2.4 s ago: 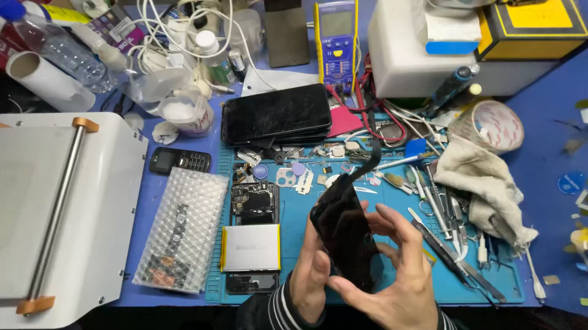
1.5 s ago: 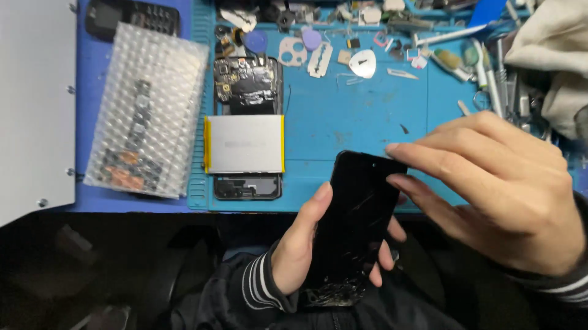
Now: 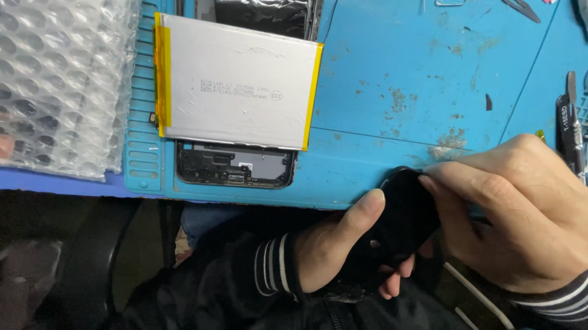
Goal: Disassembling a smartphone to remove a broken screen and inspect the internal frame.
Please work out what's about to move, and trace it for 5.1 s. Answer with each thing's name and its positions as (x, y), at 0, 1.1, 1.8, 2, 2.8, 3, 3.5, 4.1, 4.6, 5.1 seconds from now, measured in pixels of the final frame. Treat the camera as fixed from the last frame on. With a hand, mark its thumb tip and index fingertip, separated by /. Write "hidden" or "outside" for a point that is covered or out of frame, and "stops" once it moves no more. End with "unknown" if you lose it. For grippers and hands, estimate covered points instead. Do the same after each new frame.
cracked black smartphone screen assembly: (384, 235) (377, 235) (388, 234) (396, 248) (403, 237) (400, 236) (404, 238) (395, 238) (398, 241) (393, 238)
thin black pry card: hidden hidden (496, 134) (542, 184) hidden hidden hidden (452, 196) (457, 201) hidden
left hand: (375, 185)/(412, 253) (367, 177)/(418, 246) (362, 185)/(426, 224) (364, 209)/(413, 195) (382, 218)/(430, 234) (378, 216)/(429, 233) (380, 220)/(426, 236) (369, 212)/(422, 233) (375, 216)/(422, 239) (373, 212)/(418, 231)
right hand: (428, 172)/(433, 176) (426, 171)/(405, 160) (500, 147)/(503, 128) (539, 191)/(544, 166) (481, 193)/(491, 178) (475, 177)/(482, 176) (481, 177)/(475, 186) (471, 205)/(460, 187) (465, 197)/(465, 193) (463, 198)/(452, 191)

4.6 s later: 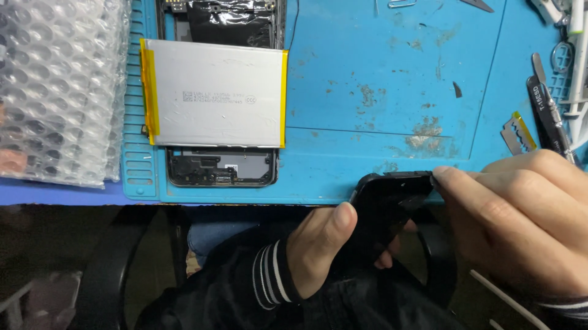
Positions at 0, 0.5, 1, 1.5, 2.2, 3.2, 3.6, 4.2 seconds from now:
cracked black smartphone screen assembly: (377, 225) (374, 223) (372, 220) (366, 220) (366, 220) (360, 217) (359, 221) (369, 219)
thin black pry card: (435, 182) hidden hidden hidden hidden hidden hidden (476, 152)
left hand: (349, 201)/(405, 223) (349, 198)/(401, 216) (346, 187)/(397, 223) (338, 183)/(393, 231) (343, 179)/(394, 230) (338, 172)/(388, 225) (339, 173)/(389, 223) (331, 178)/(403, 217)
right hand: (443, 178)/(440, 174) (439, 179)/(424, 172) (423, 184)/(407, 165) (410, 177)/(397, 161) (408, 158)/(390, 159) (403, 151)/(382, 148) (388, 154)/(363, 152) (483, 161)/(486, 135)

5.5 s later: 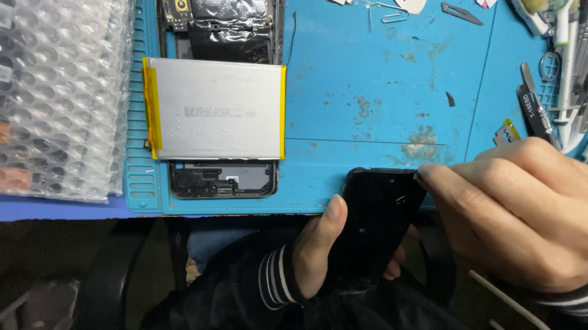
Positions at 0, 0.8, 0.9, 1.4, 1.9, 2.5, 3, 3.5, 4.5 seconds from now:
cracked black smartphone screen assembly: (371, 229) (368, 231) (369, 232) (368, 234) (375, 233) (372, 240) (524, 202) (583, 110) outside
thin black pry card: (421, 180) hidden hidden hidden (488, 141) (532, 168) outside outside outside
left hand: (333, 191)/(404, 222) (344, 196)/(398, 237) (343, 196)/(398, 242) (348, 193)/(396, 237) (336, 194)/(406, 228) (303, 184)/(431, 236) (509, 211)/(547, 140) (569, 75)/outside unknown
right hand: (443, 179)/(427, 170) (408, 180)/(395, 177) (406, 176)/(391, 176) (384, 170)/(367, 168) (483, 151)/(482, 116) (492, 153)/(529, 142) outside (577, 93)/outside outside

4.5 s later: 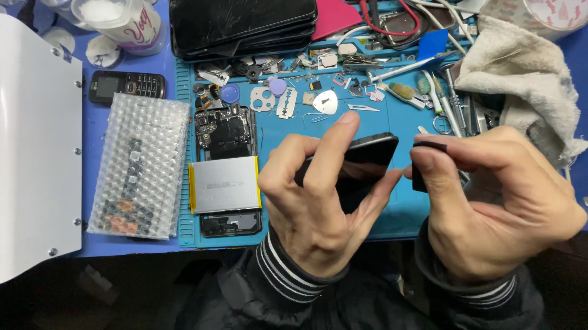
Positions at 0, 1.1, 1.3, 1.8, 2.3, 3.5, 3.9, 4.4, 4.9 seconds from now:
cracked black smartphone screen assembly: (356, 171) (362, 173) (361, 170) (360, 172) (358, 176) (345, 183) (360, 190) (372, 180) (382, 191)
thin black pry card: (424, 165) (418, 154) (409, 148) (401, 148) hidden hidden hidden hidden hidden
left hand: (391, 159)/(345, 123) (377, 153)/(362, 146) (379, 157)/(360, 145) (374, 158)/(359, 148) (374, 161)/(354, 147) (376, 170)/(338, 177) (391, 180)/(352, 168) (387, 173)/(366, 149) (400, 175)/(381, 154)
right hand: (418, 146)/(441, 147) (420, 145)/(427, 141) (417, 134)/(424, 137) (421, 152)/(398, 147) (407, 157)/(388, 154) (409, 171)/(372, 151) (412, 180)/(381, 165) (441, 181)/(405, 160) (438, 184)/(408, 167)

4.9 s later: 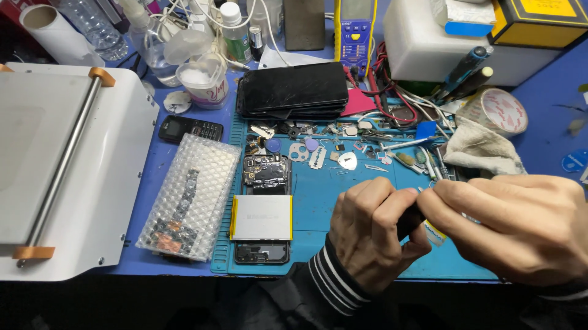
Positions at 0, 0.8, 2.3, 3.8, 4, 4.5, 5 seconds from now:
cracked black smartphone screen assembly: (409, 218) (408, 205) (407, 212) (400, 208) (400, 204) stops
thin black pry card: hidden (431, 194) hidden (416, 184) (419, 180) (415, 179) (410, 180)
left hand: (419, 210)/(411, 187) (411, 204)/(401, 177) (416, 203)/(410, 167) (415, 198)/(392, 168) (417, 196)/(387, 167) (423, 217)/(381, 163) (411, 211)/(377, 169)
right hand: (449, 215)/(428, 199) (462, 197)/(435, 192) (433, 199)/(421, 189) (412, 180)/(404, 169) (417, 178)/(411, 172) (419, 170)/(418, 172) (426, 167)/(412, 170)

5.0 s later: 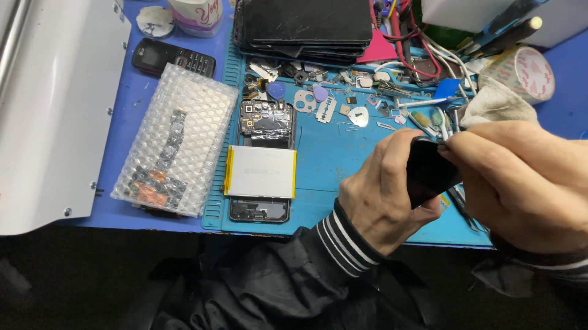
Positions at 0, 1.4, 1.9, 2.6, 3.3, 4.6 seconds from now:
cracked black smartphone screen assembly: (427, 172) (426, 173) (429, 196) (430, 181) (386, 161) (381, 151)
thin black pry card: (445, 146) hidden hidden (529, 188) (444, 191) (418, 178)
left hand: (434, 181)/(411, 129) (444, 186)/(422, 121) (444, 206)/(439, 138) (442, 188)/(472, 137) (397, 139)/(380, 88) (381, 171)/(383, 99)
right hand: (467, 133)/(451, 135) (451, 150)/(445, 122) (440, 166)/(432, 129) (504, 175)/(526, 165) (424, 183)/(435, 173) (408, 164)/(411, 156)

